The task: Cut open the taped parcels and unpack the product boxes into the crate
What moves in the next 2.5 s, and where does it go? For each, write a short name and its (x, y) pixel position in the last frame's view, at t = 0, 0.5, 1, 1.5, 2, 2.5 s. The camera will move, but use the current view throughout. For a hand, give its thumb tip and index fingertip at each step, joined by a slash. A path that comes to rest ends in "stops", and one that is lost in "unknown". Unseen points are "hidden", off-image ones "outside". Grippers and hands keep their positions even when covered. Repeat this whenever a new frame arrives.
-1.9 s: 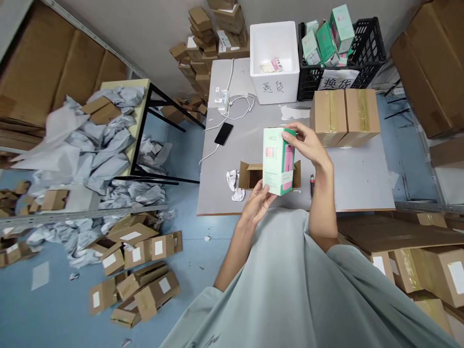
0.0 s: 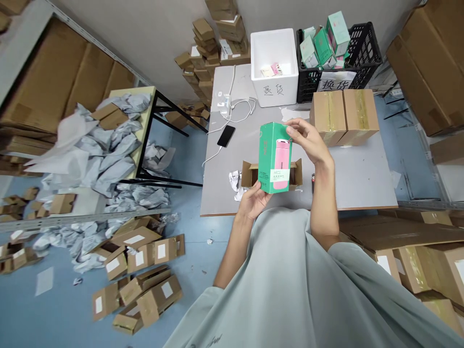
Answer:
right hand: (285, 128)/(283, 128) (278, 136)/(284, 134) (284, 129)/(282, 125) (276, 137)/(280, 133) (282, 133)/(280, 126) (276, 138)/(279, 132)

